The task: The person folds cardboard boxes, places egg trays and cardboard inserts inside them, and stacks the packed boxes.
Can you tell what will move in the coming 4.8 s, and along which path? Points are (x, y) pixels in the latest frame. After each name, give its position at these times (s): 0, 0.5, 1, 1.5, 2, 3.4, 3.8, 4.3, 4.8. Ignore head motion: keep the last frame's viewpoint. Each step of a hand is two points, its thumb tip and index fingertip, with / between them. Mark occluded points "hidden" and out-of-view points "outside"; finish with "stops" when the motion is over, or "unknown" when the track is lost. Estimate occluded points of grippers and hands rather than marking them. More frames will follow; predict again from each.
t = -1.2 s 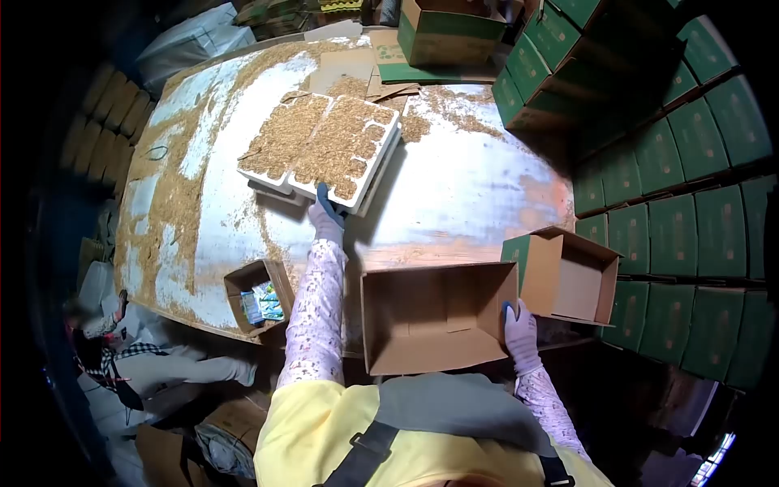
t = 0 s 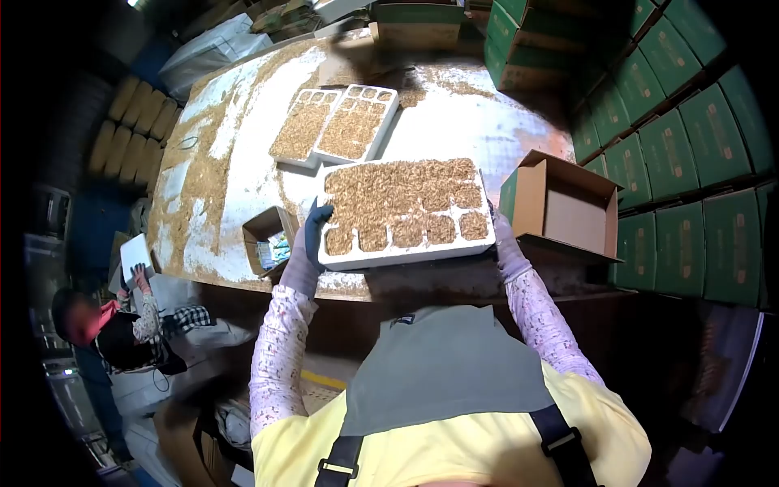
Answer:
green and brown cardboard box: (420, 270) (408, 219) (412, 229) (413, 233) (414, 223) stops
white foam egg tray with husks: (404, 209) (417, 224) (407, 228) (407, 228) hidden hidden hidden hidden hidden
white foam egg tray with husks: (355, 124) (355, 124) (357, 123) (350, 134) (410, 200) (405, 226) stops
flat cardboard insert: hidden hidden hidden hidden hidden (310, 64) (360, 48) (405, 88) (435, 69)
small printed leaflet: hidden hidden hidden hidden hidden hidden hidden (270, 234) (265, 206)
left hand: (330, 210)/(340, 199) (355, 219)/(346, 218) (357, 152)/(354, 170) (313, 155)/(316, 151) (340, 223)/(335, 194) (283, 240)/(270, 233) (278, 240)/(276, 239) (275, 240)/(268, 243) (256, 204)/(256, 199)
right hand: (488, 203)/(472, 202) (489, 210)/(489, 206) (490, 215)/(495, 207) (488, 215)/(493, 208) (492, 205)/(481, 202) (315, 75)/(314, 74) (352, 29)/(346, 23) (458, 78)/(456, 75) (490, 127)/(495, 98)

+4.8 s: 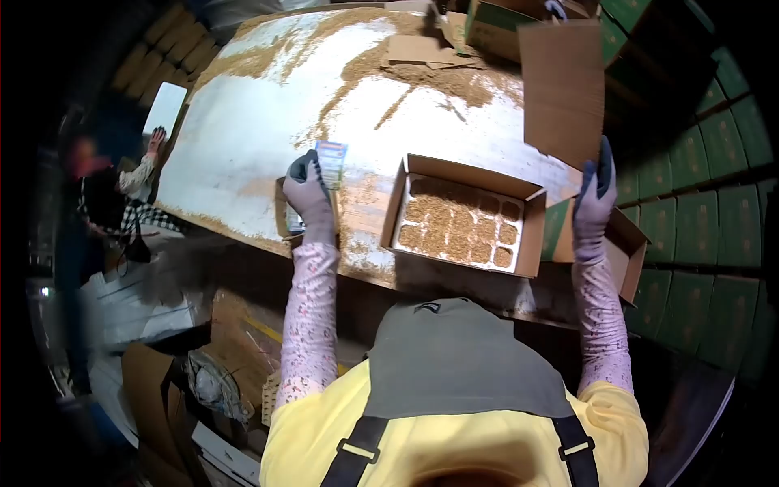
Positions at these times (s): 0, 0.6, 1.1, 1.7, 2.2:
green and brown cardboard box: (464, 217) (464, 227) (467, 235) (458, 199) (608, 223)
flat cardboard insert: (561, 91) (470, 224) (493, 223) (461, 205) (637, 204)
small printed leaflet: (329, 164) (484, 199) (470, 200) (470, 187) (619, 189)
left hand: (313, 159)/(315, 154) (412, 208)/(411, 195) (401, 184)/(406, 193) (401, 192)/(421, 210) (570, 196)/(567, 215)
right hand: (592, 163)/(603, 140) (516, 217)/(517, 199) (512, 226)/(518, 226) (608, 209)/(580, 210) (662, 294)/(646, 292)

